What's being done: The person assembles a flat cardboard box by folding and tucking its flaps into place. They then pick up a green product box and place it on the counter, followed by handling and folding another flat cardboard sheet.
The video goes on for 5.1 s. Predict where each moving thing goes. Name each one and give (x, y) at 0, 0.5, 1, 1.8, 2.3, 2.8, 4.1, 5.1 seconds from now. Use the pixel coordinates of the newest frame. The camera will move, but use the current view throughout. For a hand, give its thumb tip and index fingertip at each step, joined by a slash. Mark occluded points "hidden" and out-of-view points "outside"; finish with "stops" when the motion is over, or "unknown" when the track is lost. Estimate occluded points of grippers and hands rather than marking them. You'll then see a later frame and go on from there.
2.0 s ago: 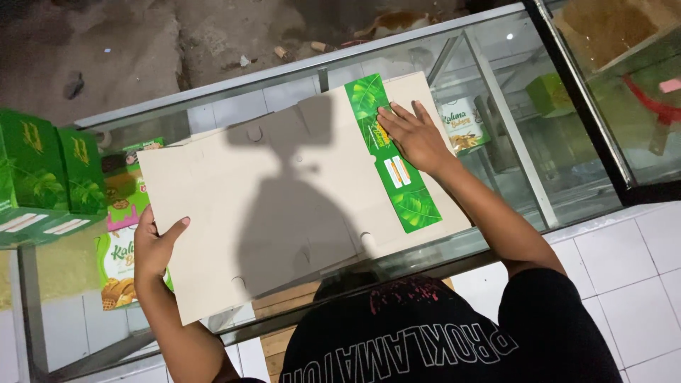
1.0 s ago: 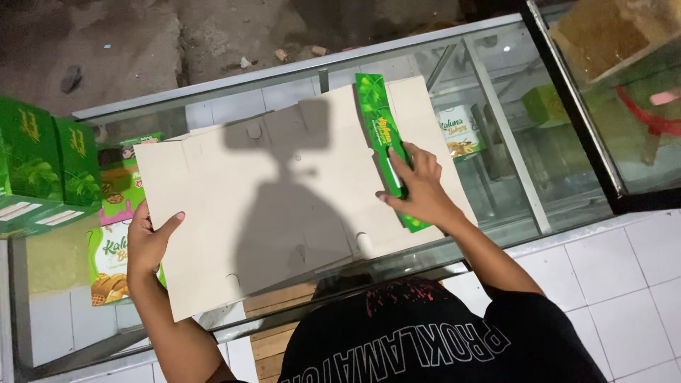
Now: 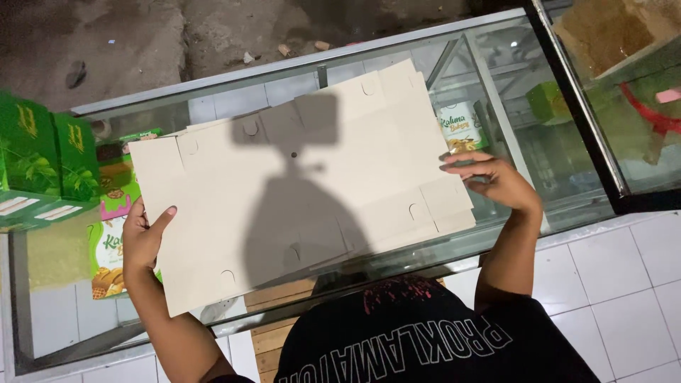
flat cardboard box blank with green print: (298, 187) (298, 185) (303, 185) (296, 203) (304, 192) (306, 193) (301, 181) (295, 176)
left hand: (174, 210)/(162, 190) (172, 208)/(161, 189) (156, 221)/(139, 194) (377, 269)/(383, 224) (370, 251)/(379, 232) (356, 246)/(369, 237) (353, 251)/(351, 203) (334, 254)/(322, 231)
right hand: (470, 186)/(446, 170) (454, 163)/(458, 170) (445, 170)/(449, 144) (420, 168)/(432, 142) (433, 186)/(426, 175) (442, 210)/(417, 196) (423, 186)/(415, 176) (402, 178)/(410, 170)

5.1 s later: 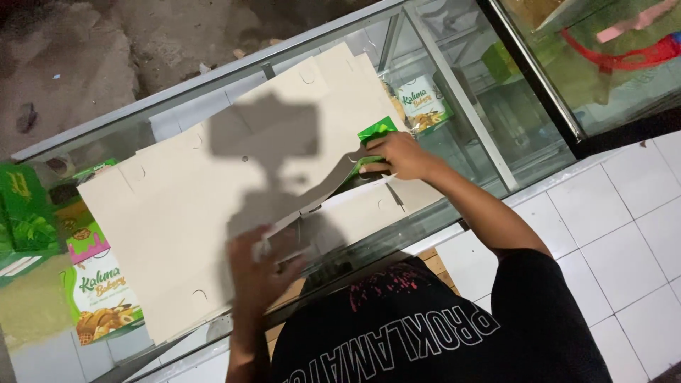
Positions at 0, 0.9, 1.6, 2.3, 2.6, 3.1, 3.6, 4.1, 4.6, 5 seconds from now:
flat cardboard box blank with green print: (252, 189) (252, 183) (249, 178) (269, 200) (262, 196) (272, 185) (262, 188) (262, 197) (270, 200) (272, 197)
left hand: (304, 261)/(288, 240) (313, 232)/(314, 226) (317, 251)/(313, 239) (288, 239)/(288, 223) (286, 233)/(270, 207) (296, 230)/(294, 219) (290, 240)/(290, 231) (289, 241)/(287, 234) (293, 242)/(267, 216) (290, 231)/(282, 210)
right hand: (362, 172)/(370, 163) (374, 170)/(364, 162) (368, 167)/(361, 157) (378, 184)/(372, 158) (370, 173)/(376, 142) (358, 185)/(347, 158) (323, 202)/(325, 165) (327, 222)/(304, 206) (319, 229)/(306, 195) (321, 227)/(297, 219)

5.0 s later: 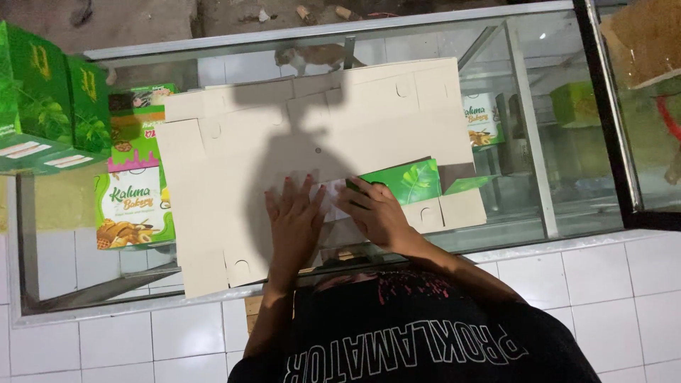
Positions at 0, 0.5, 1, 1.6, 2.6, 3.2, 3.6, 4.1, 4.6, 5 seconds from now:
flat cardboard box blank with green print: (316, 173) (313, 171) (317, 168) (325, 173) (338, 188) (332, 180) (361, 140) (336, 153) (389, 149) (342, 150)
left hand: (324, 211)/(322, 189) (336, 244)/(326, 195) (294, 269)/(303, 229) (278, 255)/(291, 239) (255, 263)/(258, 251) (265, 268)/(252, 264) (249, 304)/(237, 298) (248, 236)/(248, 233) (294, 276)/(282, 276) (238, 267)/(235, 257)
right hand: (355, 217)/(336, 202) (350, 223)/(337, 202) (342, 217)/(337, 191) (342, 249)/(320, 222) (347, 245)/(350, 240) (378, 213)/(370, 207) (376, 237)/(380, 234) (346, 202)/(347, 198) (402, 270)/(399, 275) (352, 254)/(346, 253)

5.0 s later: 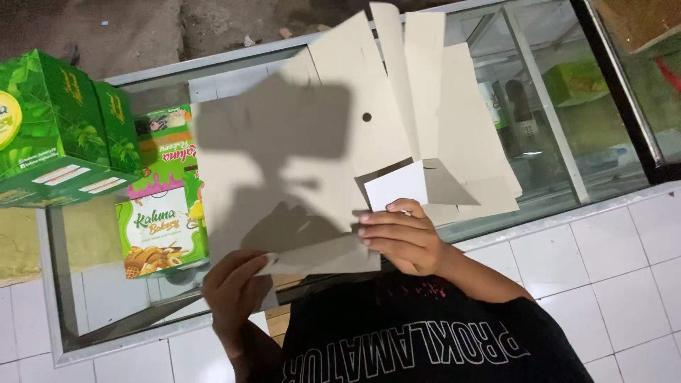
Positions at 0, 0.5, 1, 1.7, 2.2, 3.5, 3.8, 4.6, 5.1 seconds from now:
flat cardboard box blank with green print: (356, 144) (327, 127) (397, 115) (391, 142) (382, 144) (376, 145) stops
left hand: (264, 269)/(260, 258) (246, 252)/(244, 252) (301, 264)/(294, 263) (323, 241)/(330, 225) (319, 242)/(325, 227) (329, 238)/(325, 202) (322, 236)/(329, 205) (319, 218)/(324, 197) (304, 272)/(304, 241)
right hand: (376, 244)/(370, 244) (392, 172)/(406, 123) (511, 152)/(497, 144) (421, 200)/(425, 170) (402, 184)/(395, 166) (379, 196)/(362, 180) (379, 200)/(359, 189) (350, 212)/(338, 198) (332, 244)/(315, 219)

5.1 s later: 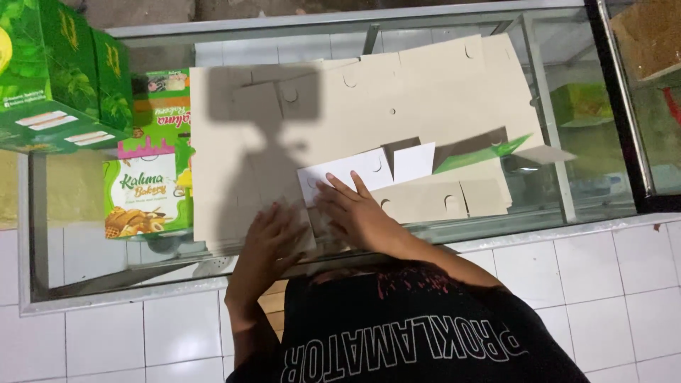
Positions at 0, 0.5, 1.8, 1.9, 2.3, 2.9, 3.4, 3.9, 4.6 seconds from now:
flat cardboard box blank with green print: (389, 134) (390, 140) (398, 133) (400, 135) (571, 135) (565, 172) (617, 188) (575, 233) (277, 151)
left hand: (303, 256)/(306, 225) (292, 216)/(274, 194) (301, 204)/(285, 177) (276, 196)/(277, 172) (303, 207)/(298, 181) (391, 188)/(418, 191) (421, 158)/(424, 167) (464, 163)/(484, 178) (242, 215)/(228, 213)
right hand: (333, 231)/(319, 204) (325, 225)/(329, 208) (333, 226)/(319, 207) (352, 216)/(340, 204) (680, 220)/outside outside outside/(680, 131) (645, 91)/(604, 74) (464, 111)/(427, 110)

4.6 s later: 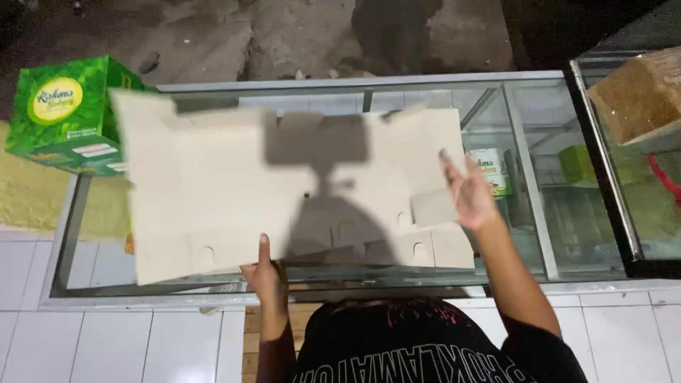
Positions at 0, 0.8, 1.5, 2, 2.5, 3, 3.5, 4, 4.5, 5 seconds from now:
flat cardboard box blank with green print: (298, 183) (318, 184) (319, 187) (320, 189) (320, 186) (316, 189) (313, 186) stops
left hand: (260, 237)/(248, 234) (362, 251)/(381, 224) (380, 262)/(390, 224) (378, 264)/(389, 225) (368, 253)/(376, 228) (350, 235)/(352, 210) (344, 224)/(337, 196) (351, 223)/(353, 200) (359, 229)/(363, 205) (357, 229)/(362, 205)
right hand: (469, 158)/(437, 156) (468, 257)/(448, 220) (439, 209)/(463, 192) (427, 216)/(425, 199) (413, 244)/(384, 222) (410, 240)/(396, 212) (411, 210)/(421, 185) (398, 208)/(397, 191) (395, 217)/(379, 196) (376, 226)/(377, 194)

